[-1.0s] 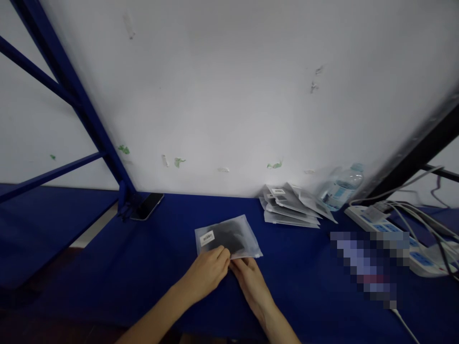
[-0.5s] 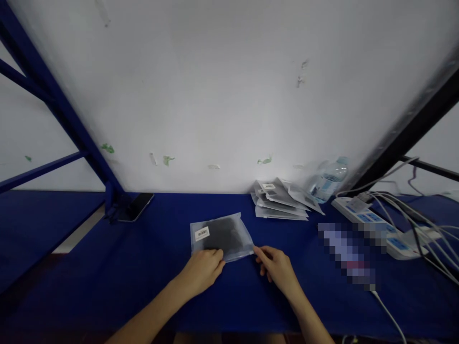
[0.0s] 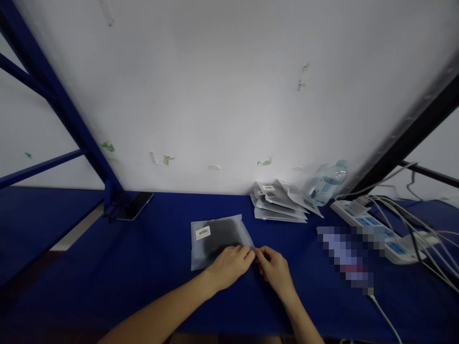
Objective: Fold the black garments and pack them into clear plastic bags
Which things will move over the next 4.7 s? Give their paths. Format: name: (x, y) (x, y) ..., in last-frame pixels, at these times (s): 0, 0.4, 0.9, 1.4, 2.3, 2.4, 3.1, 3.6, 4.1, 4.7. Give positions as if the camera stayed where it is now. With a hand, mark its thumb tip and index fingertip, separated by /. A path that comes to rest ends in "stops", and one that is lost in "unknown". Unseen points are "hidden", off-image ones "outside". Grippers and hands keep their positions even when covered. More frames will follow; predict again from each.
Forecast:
clear plastic zip bag with label: (221, 240) (223, 240) (222, 238) (221, 238) (227, 242) (241, 230) (275, 190) (278, 193) (282, 193) (282, 193)
black garment: (222, 237) (224, 239) (227, 238) (227, 237) (230, 239) (244, 227) hidden hidden hidden hidden
left hand: (247, 257)/(251, 259) (198, 266)/(200, 274) (227, 246)/(234, 228) (226, 249)/(233, 231) (196, 226)/(197, 218) (197, 227)/(196, 220) (199, 230)/(197, 222) stops
right hand: (255, 246)/(257, 259) (256, 247)/(257, 259) (254, 245)/(254, 258) (250, 239)/(252, 251) (244, 231)/(248, 234) (261, 222)/(258, 220) (280, 188)/(281, 179) (271, 195)/(274, 186) (276, 202)/(279, 191) (271, 241)/(277, 253)

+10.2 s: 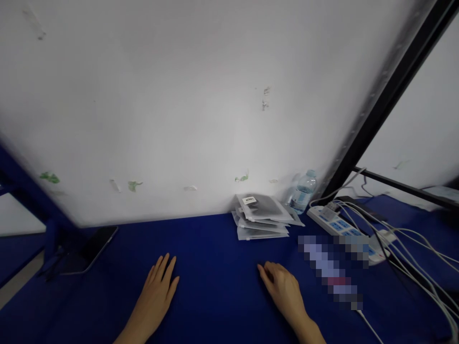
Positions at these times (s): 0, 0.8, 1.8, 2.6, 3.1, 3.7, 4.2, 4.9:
clear plastic zip bag with label: (264, 207) (264, 207) (264, 207) (225, 248) (214, 259) (205, 266) (201, 265) (190, 286)
black garment: hidden hidden hidden (225, 247) (215, 256) (209, 262) (206, 261) (203, 291)
left hand: (176, 276)/(175, 257) (177, 278)/(175, 258) (177, 278)/(175, 259) (186, 271)/(197, 285) (197, 281)/(194, 296) (184, 283)/(172, 301) (179, 279)/(169, 301) (179, 274)/(185, 280)
right hand: (261, 265)/(268, 280) (260, 265)/(268, 280) (260, 251)/(263, 257) (220, 277)/(211, 274) (200, 293)/(202, 308) (227, 273)/(230, 281) (231, 272)/(229, 282) (208, 300)/(194, 291)

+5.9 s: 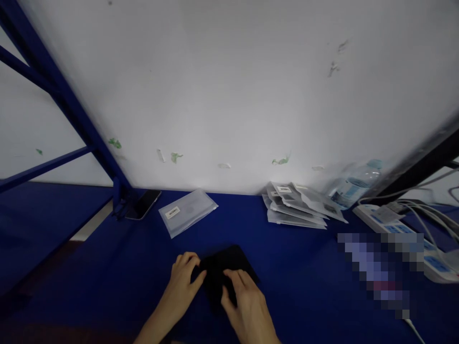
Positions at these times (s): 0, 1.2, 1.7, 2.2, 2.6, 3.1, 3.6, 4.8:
black garment: (227, 272) (249, 257) (243, 259) (241, 286) (240, 290) (239, 277) (241, 272) (245, 284)
left hand: (205, 270)/(205, 276) (191, 249)/(192, 247) (182, 259)/(188, 251) outside/(181, 337) (176, 264)/(187, 255) (194, 240)/(196, 223) unknown
right hand: (228, 285)/(220, 272) (309, 249)/(314, 244) (283, 248)/(278, 245) (310, 311)/(296, 307) (251, 250)/(253, 250) (274, 252)/(268, 244) (285, 231)/(282, 226) unknown

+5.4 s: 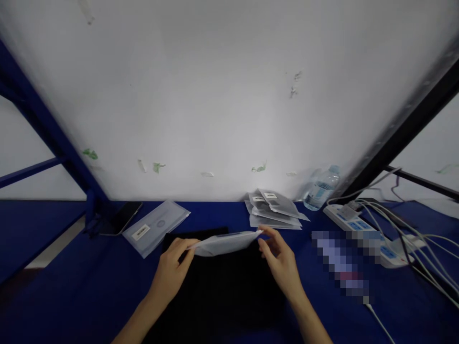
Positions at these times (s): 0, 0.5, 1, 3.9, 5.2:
clear plastic zip bag with label: (227, 244) (215, 255) (223, 253) (151, 223) (147, 223)
black garment: hidden hidden hidden (223, 296) (219, 258)
left hand: (194, 247)/(200, 240) (256, 249)/(260, 251) (190, 264)/(198, 264) (125, 223)/(119, 219) (174, 246)/(173, 243)
right hand: (260, 238)/(261, 229) (259, 252)/(253, 247) (256, 251)/(253, 247) (214, 327)/(211, 283) (268, 242)/(267, 242)

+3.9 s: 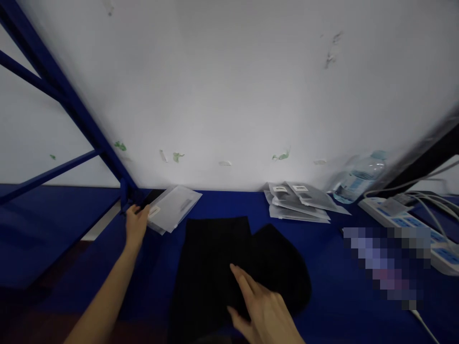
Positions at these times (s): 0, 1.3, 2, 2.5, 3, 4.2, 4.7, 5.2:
black garment: (242, 279) (238, 244) (239, 262) (239, 273) (234, 274) (239, 265) stops
left hand: (152, 207)/(147, 203) (196, 229)/(194, 226) (181, 265)/(185, 261) (177, 288)/(187, 275) (186, 230)/(190, 227) (222, 332)/(218, 317) unknown
right hand: (234, 304)/(231, 266) (291, 232)/(289, 233) (293, 250)/(289, 246) (304, 276)/(296, 270) (251, 228)/(250, 233) (270, 233)/(267, 224) (323, 204)/(321, 209) (311, 215)/(312, 218)

